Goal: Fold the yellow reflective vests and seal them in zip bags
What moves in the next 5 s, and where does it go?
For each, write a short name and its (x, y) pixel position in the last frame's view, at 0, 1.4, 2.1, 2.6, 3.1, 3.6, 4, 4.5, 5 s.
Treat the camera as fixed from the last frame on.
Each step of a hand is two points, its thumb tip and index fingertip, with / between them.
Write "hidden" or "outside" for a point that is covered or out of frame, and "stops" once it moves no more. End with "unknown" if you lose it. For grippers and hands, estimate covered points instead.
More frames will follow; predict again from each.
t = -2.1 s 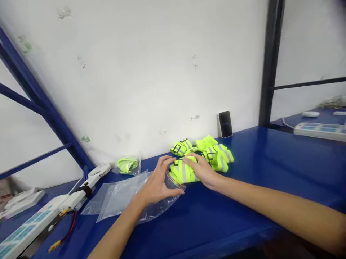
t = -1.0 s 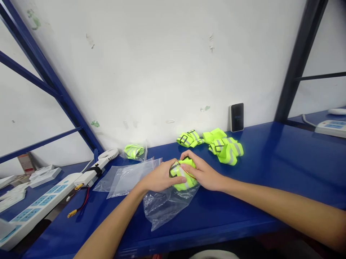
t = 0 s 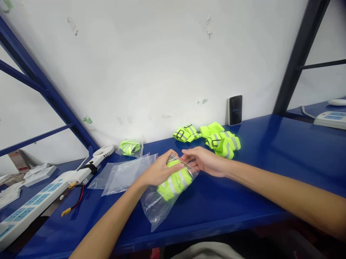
yellow reflective vest: (175, 181) (202, 177) (202, 180) (202, 179) (203, 181) (203, 185) (203, 186) (199, 184) (194, 179)
clear zip bag: (167, 191) (203, 177) (203, 178) (203, 179) (204, 180) (204, 185) (204, 186) (200, 184) (194, 179)
left hand: (184, 164)/(180, 162) (185, 156)/(187, 156) (181, 153)/(179, 157) (181, 153)/(181, 155) (183, 154)/(183, 155) (184, 156)/(183, 158) (184, 159)/(185, 161) (181, 155)/(182, 156) (175, 152)/(178, 152)
right hand: (181, 151)/(184, 162) (197, 152)/(193, 149) (187, 150)/(184, 156) (187, 153)/(186, 156) (187, 154)/(186, 156) (187, 157)/(187, 160) (189, 159)/(188, 160) (191, 155)/(191, 156) (196, 148)/(200, 151)

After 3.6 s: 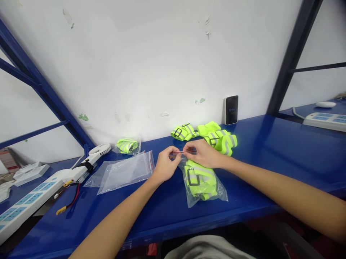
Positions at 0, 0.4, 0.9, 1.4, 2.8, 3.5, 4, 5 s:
yellow reflective vest: (201, 181) (201, 181) (197, 179) (192, 174) (170, 160) (152, 143) (155, 143) (155, 143)
clear zip bag: (202, 180) (202, 181) (198, 179) (192, 174) (169, 156) (153, 141) (156, 142) (156, 142)
yellow reflective vest: (184, 132) (184, 132) (184, 132) (184, 132) (184, 132) (184, 132) (179, 133) (186, 169)
left hand: (182, 154)/(181, 155) (182, 156)/(183, 159) (179, 152)/(180, 153) (174, 149)/(176, 149) (136, 134)/(138, 125) (136, 147)/(138, 150) (161, 156)/(164, 157) (178, 179)/(183, 153)
right hand: (185, 154)/(185, 157) (187, 156)/(186, 158) (189, 152)/(189, 153) (195, 146)/(198, 148) (180, 137)/(191, 142) (172, 144)/(178, 147) (177, 135)/(176, 126) (198, 173)/(177, 154)

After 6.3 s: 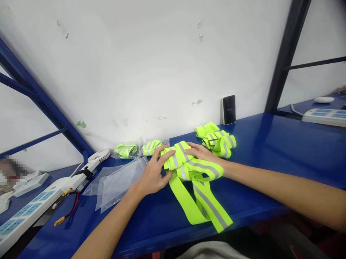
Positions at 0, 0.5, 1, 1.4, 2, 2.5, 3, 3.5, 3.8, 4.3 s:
yellow reflective vest: (183, 163) (177, 162) (180, 156) (180, 165) (180, 162) (180, 161) (181, 163) (180, 161) (177, 160) (177, 158)
left hand: (171, 170)/(175, 152) (166, 157)/(168, 154) (164, 157)/(167, 153) (169, 162)/(171, 154) (171, 160)/(174, 153) (175, 161)/(176, 151) (180, 161)/(176, 149) (178, 159)/(175, 151) (175, 158)/(172, 148) (174, 157)/(164, 149)
right hand: (183, 150)/(179, 147) (186, 163)/(181, 136) (186, 143)/(183, 152) (184, 147)/(176, 152) (184, 159)/(177, 158) (183, 158)/(176, 154) (186, 160)/(177, 149) (183, 158)/(176, 153) (179, 158)/(175, 151) (180, 153)/(178, 154)

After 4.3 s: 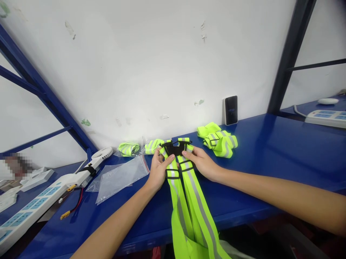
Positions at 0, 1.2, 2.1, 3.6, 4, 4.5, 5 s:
yellow reflective vest: (178, 156) (178, 158) (179, 157) (180, 160) (181, 158) (182, 159) (186, 154)
left hand: (175, 156)/(165, 148) (172, 160)/(167, 141) (175, 157)/(172, 147) (174, 164)/(168, 141) (180, 161)/(169, 142) (181, 164)/(170, 141) (178, 164)/(176, 156)
right hand: (181, 151)/(179, 152) (185, 162)/(180, 139) (181, 161)/(179, 150) (189, 155)/(182, 146) (186, 156)/(181, 144) (183, 156)/(180, 143) (186, 151)/(186, 145)

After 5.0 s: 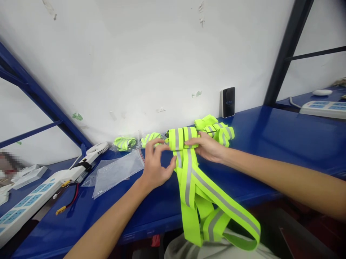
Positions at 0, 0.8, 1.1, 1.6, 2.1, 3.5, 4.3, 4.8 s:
yellow reflective vest: (183, 146) (185, 148) (186, 147) (187, 148) (187, 147) (185, 140) (188, 139) (192, 136)
left hand: (175, 157)/(173, 148) (188, 181)/(186, 183) (189, 181)/(199, 182) (187, 194)/(191, 171) (179, 171)/(188, 170) (174, 153)/(168, 143) (179, 156)/(175, 146) (177, 158)/(183, 158)
right hand: (183, 143)/(183, 137) (184, 142)/(186, 138) (185, 142)/(187, 138) (186, 143)/(186, 138) (187, 141)/(189, 139) (187, 133)/(189, 125) (188, 130)/(189, 124) (192, 126)/(193, 121)

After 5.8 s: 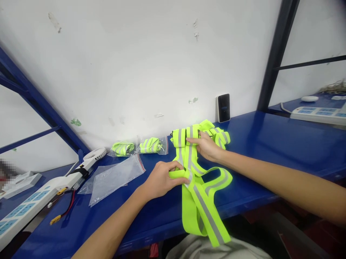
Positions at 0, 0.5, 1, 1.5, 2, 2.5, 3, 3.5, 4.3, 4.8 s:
yellow reflective vest: (187, 146) (188, 142) (182, 134) (172, 135) (174, 148) (171, 155) (172, 158) (174, 151) (176, 150) (181, 140)
left hand: (190, 181)/(184, 175) (181, 169)/(177, 151) (162, 152)/(167, 142) (175, 160)/(176, 153) (171, 160)/(178, 154) (177, 159)/(178, 155) (174, 159)/(175, 153) (170, 160)/(172, 148) (176, 159)/(174, 146) (203, 182)/(207, 160)
right hand: (186, 139)/(189, 132) (189, 133)/(191, 128) (183, 124)/(184, 118) (171, 126)/(172, 120) (174, 145)/(167, 136) (177, 152)/(167, 148) (175, 162)/(166, 143) (176, 153)/(172, 143) (176, 149)/(174, 140) (182, 141)/(185, 129)

